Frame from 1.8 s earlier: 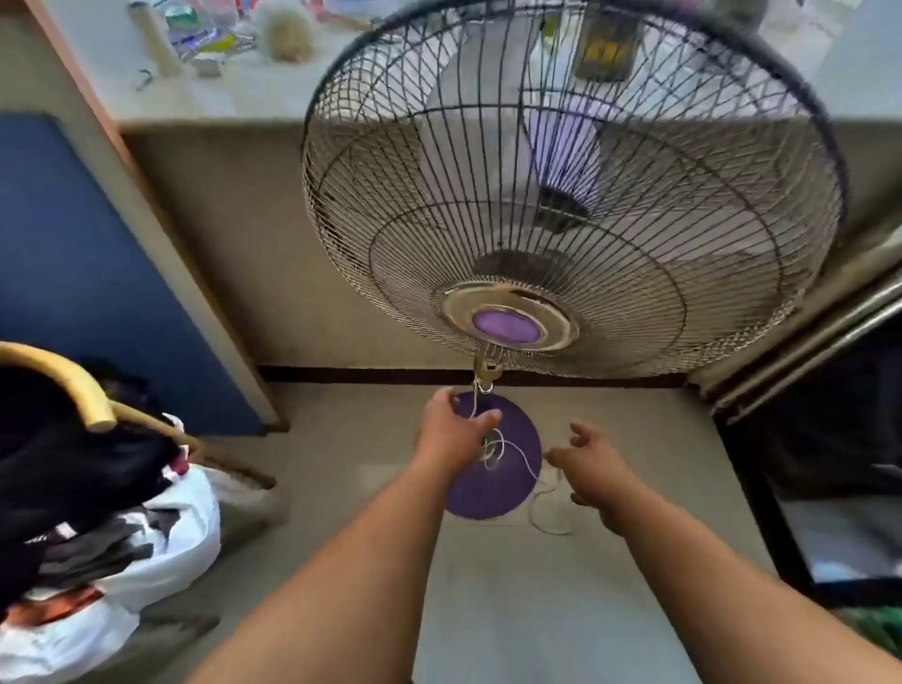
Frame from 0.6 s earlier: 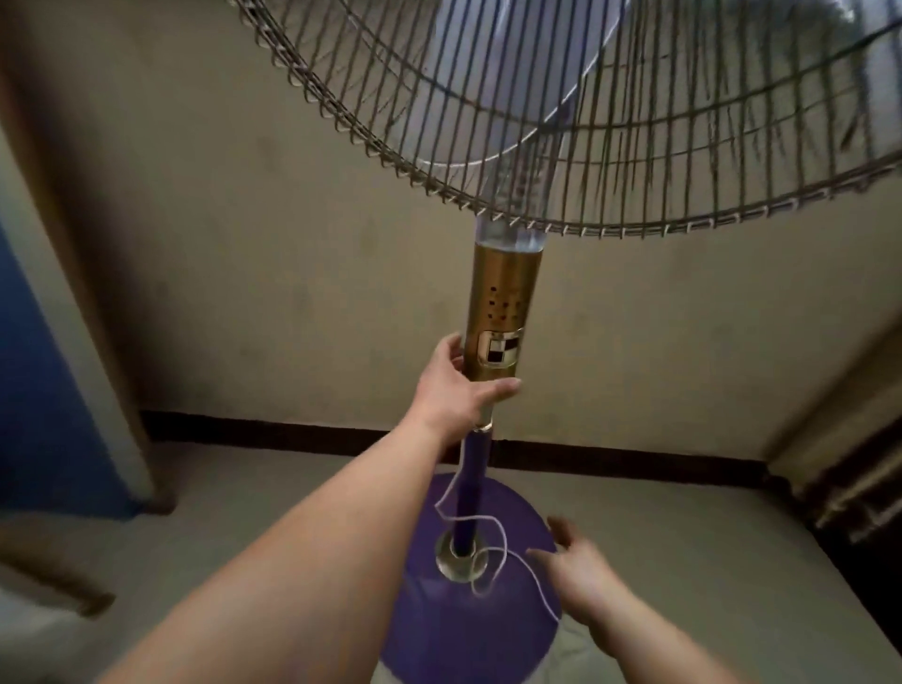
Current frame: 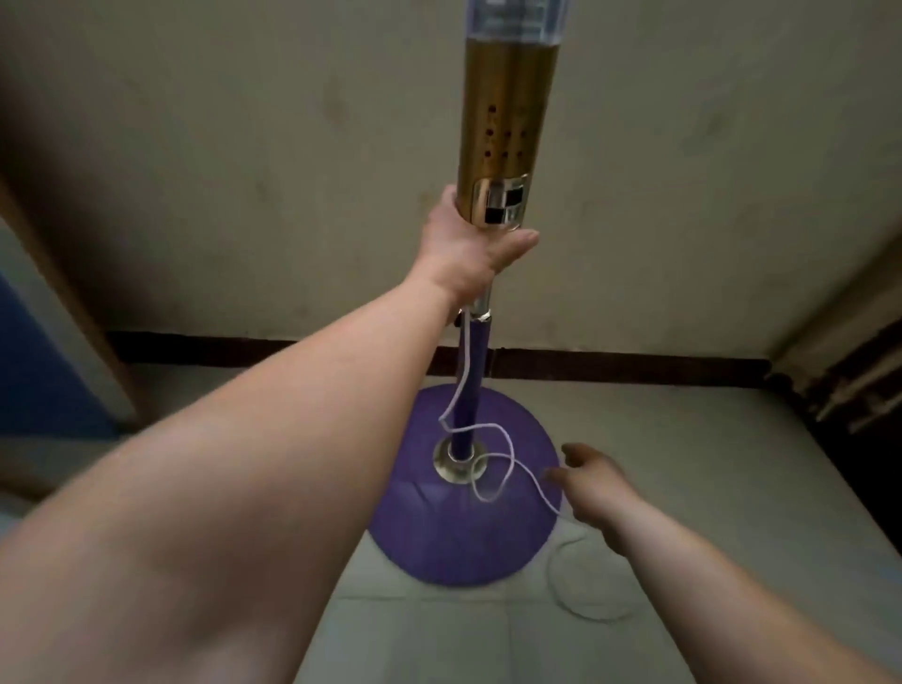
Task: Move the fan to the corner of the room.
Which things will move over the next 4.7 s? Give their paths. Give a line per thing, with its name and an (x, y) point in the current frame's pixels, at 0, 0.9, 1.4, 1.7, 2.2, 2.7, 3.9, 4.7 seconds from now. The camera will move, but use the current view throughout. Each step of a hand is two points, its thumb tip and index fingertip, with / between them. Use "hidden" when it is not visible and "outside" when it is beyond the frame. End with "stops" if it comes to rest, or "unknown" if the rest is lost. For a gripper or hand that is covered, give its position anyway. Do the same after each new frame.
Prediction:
white power cord: (507, 460) (507, 460) (512, 453) (517, 426) (510, 410) (506, 391) (470, 413) (466, 411)
left hand: (535, 236)/(492, 202) (526, 243)/(491, 215) (526, 242)/(489, 209) (527, 242)/(488, 205) (530, 239)/(490, 201) (530, 241)/(489, 202) (544, 214)/(501, 164) (536, 217)/(499, 172)
right hand: (546, 470)/(554, 445) (483, 486)/(512, 470) (501, 455)/(485, 454) (521, 404)/(498, 398) (536, 338)/(514, 330) (547, 278)/(513, 276) (426, 345)/(462, 319) (432, 346)/(454, 341)

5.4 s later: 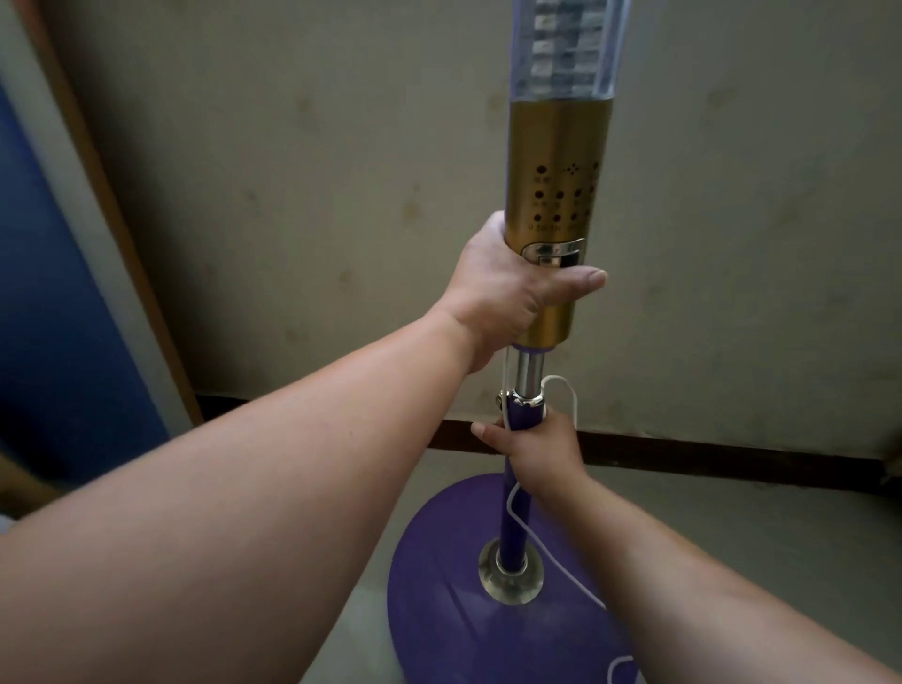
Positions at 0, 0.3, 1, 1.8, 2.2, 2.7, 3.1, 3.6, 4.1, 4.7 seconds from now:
purple and gold pedestal fan: (551, 261) (532, 174) hidden hidden hidden hidden hidden hidden hidden hidden
white power cord: (519, 515) (499, 488) hidden hidden hidden hidden hidden hidden hidden hidden
left hand: (595, 280)/(551, 238) (589, 169)/(528, 131) unknown
right hand: (473, 425)/(501, 425) (442, 382)/(478, 380) unknown

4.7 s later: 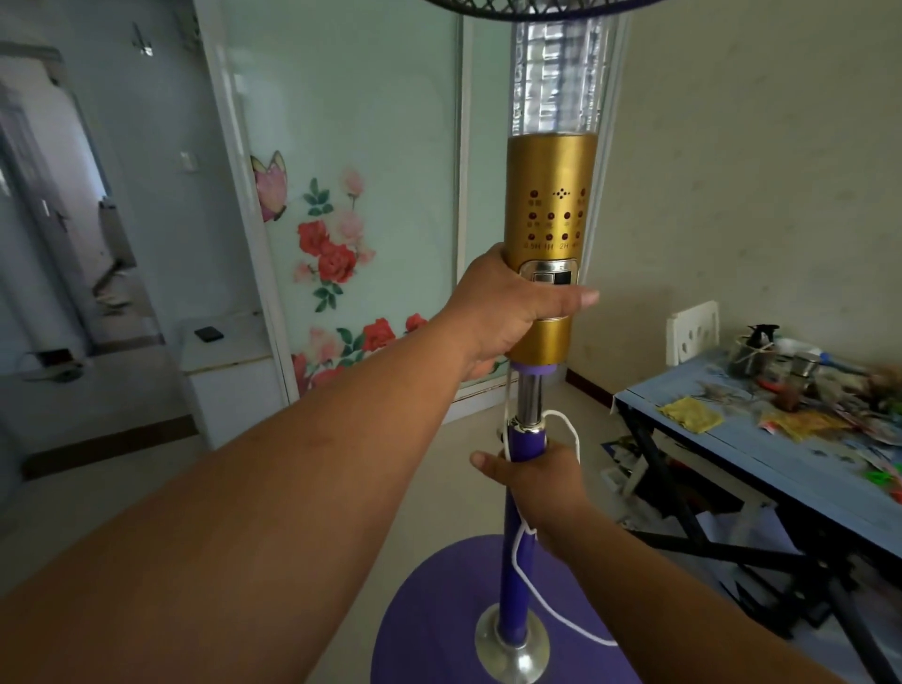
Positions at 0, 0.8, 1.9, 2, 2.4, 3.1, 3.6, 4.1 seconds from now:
purple and gold pedestal fan: (545, 279) (492, 237) (413, 206) (418, 207) (454, 212) (493, 204) (503, 200) (531, 206)
white power cord: (519, 564) (482, 415) (396, 326) (400, 324) (436, 310) (467, 285) (470, 272) (499, 273)
left hand: (590, 302)/(565, 263) (518, 244)/(504, 223) (414, 208)/(415, 196) (418, 209)/(421, 198) (456, 214)/(457, 205) (490, 205)/(494, 196) (495, 201)/(503, 194) (525, 206)/(531, 200)
right hand: (470, 458)/(504, 465) (451, 355)/(472, 365) (385, 288)/(403, 298) (389, 286)/(408, 296) (426, 278)/(441, 287) (464, 262)/(475, 265) (474, 251)/(483, 256) (503, 253)/(510, 258)

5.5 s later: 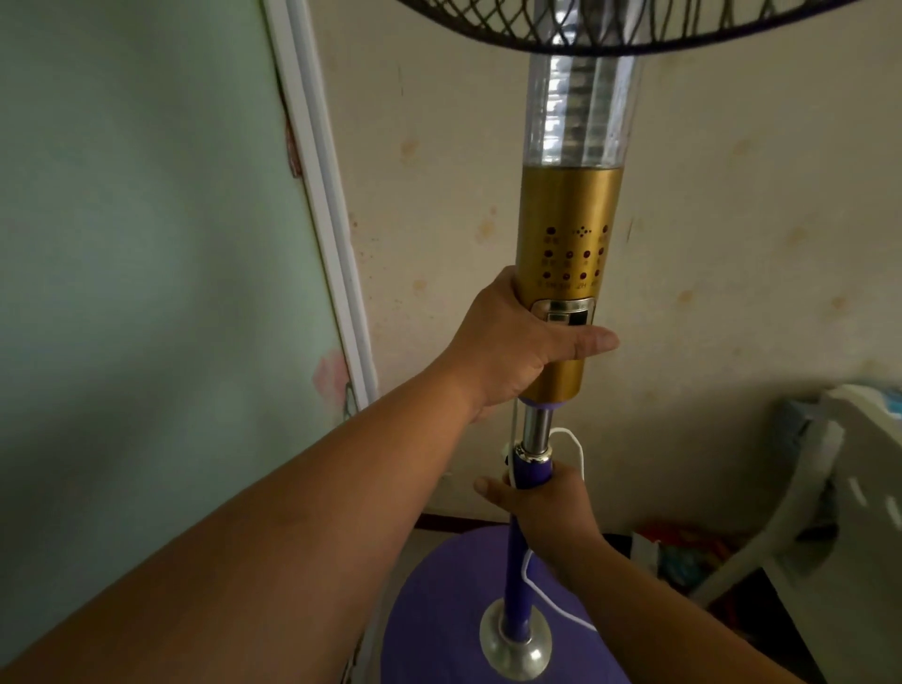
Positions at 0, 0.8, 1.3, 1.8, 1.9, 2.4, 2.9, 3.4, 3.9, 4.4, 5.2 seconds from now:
purple and gold pedestal fan: (561, 317) (504, 454) (498, 492) (488, 490) (489, 491) (492, 483) (491, 488) stops
white power cord: (528, 575) (498, 587) (491, 598) (484, 594) (486, 593) (489, 584) (494, 591) stops
left hand: (605, 342)/(566, 289) (521, 485)/(505, 450) (512, 521)/(497, 487) (502, 519)/(488, 487) (502, 519)/(488, 488) (504, 511)/(491, 481) (504, 515)/(493, 494) (504, 513)/(491, 486) stops
right hand: (476, 486)/(511, 492) (467, 540)/(484, 536) (463, 557)/(477, 548) (458, 553)/(472, 549) (460, 552)/(474, 548) (463, 543)/(476, 535) (465, 556)/(479, 543) stops

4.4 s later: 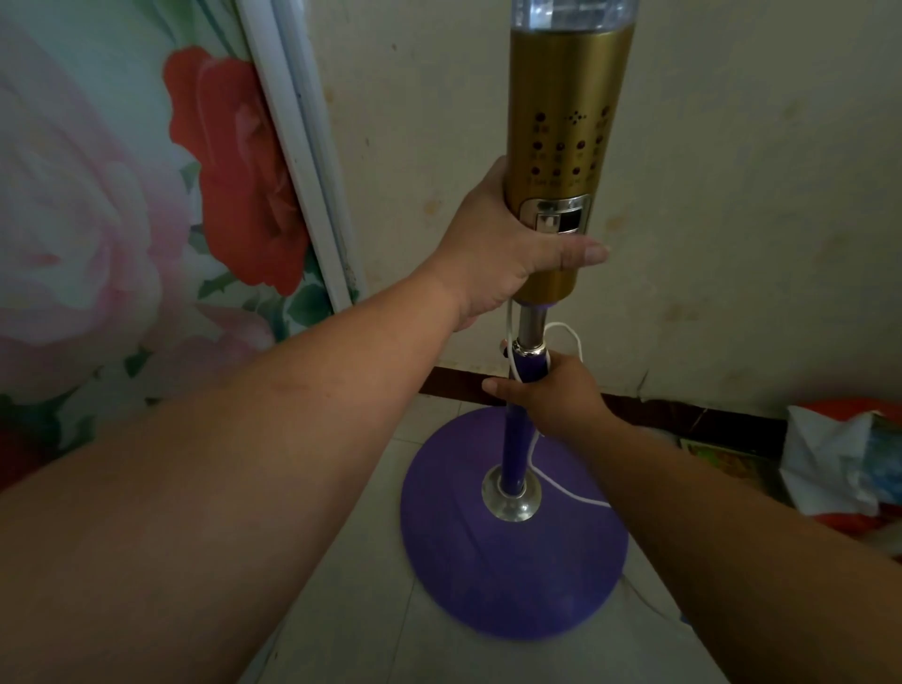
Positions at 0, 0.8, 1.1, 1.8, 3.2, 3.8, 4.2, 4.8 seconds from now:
purple and gold pedestal fan: (552, 219) (554, 219) (553, 219) (558, 211) (559, 217) (556, 231) (549, 272) (553, 276)
white power cord: (534, 465) (532, 463) (533, 464) (518, 463) (510, 468) stops
left hand: (593, 262)/(551, 188) (592, 266)/(549, 188) (593, 265)/(551, 187) (606, 213)/(553, 163) (594, 222)/(563, 203) (588, 239)/(562, 214) (583, 278)/(548, 239) (582, 299)/(547, 241)
right hand: (482, 380)/(507, 368) (480, 379)/(510, 366) (482, 378)/(508, 361) (478, 380)/(504, 376) (485, 396)/(509, 386) stops

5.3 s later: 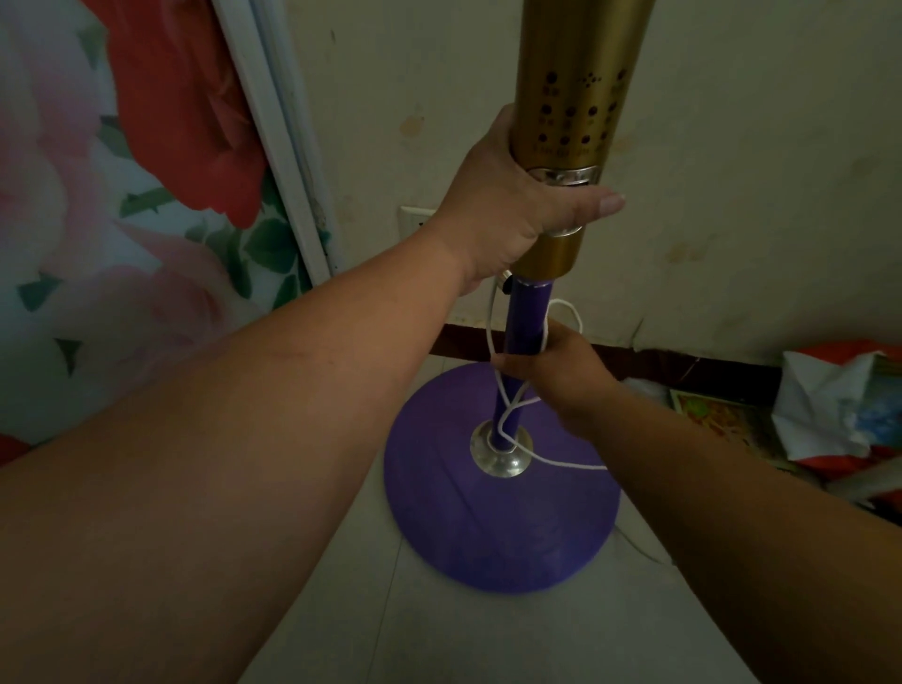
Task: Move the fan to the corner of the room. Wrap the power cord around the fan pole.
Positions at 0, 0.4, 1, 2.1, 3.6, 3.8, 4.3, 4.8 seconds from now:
white power cord: (516, 416) (538, 412) (575, 429) (571, 422) (581, 375) (564, 374) (564, 352) (570, 349)
left hand: (610, 211)/(561, 146) (609, 217)/(560, 152) (568, 254)/(531, 175) (555, 438)/(562, 449) (585, 359)/(576, 350) (543, 376)/(572, 384) (515, 318)/(499, 263) (599, 239)/(537, 183)
right hand: (491, 361)/(509, 335) (539, 371)/(522, 329) (573, 378)/(558, 358) (609, 355)/(579, 363) (584, 384)/(589, 407) (586, 407)/(589, 422) (626, 442)/(619, 467) (628, 422)/(623, 465)

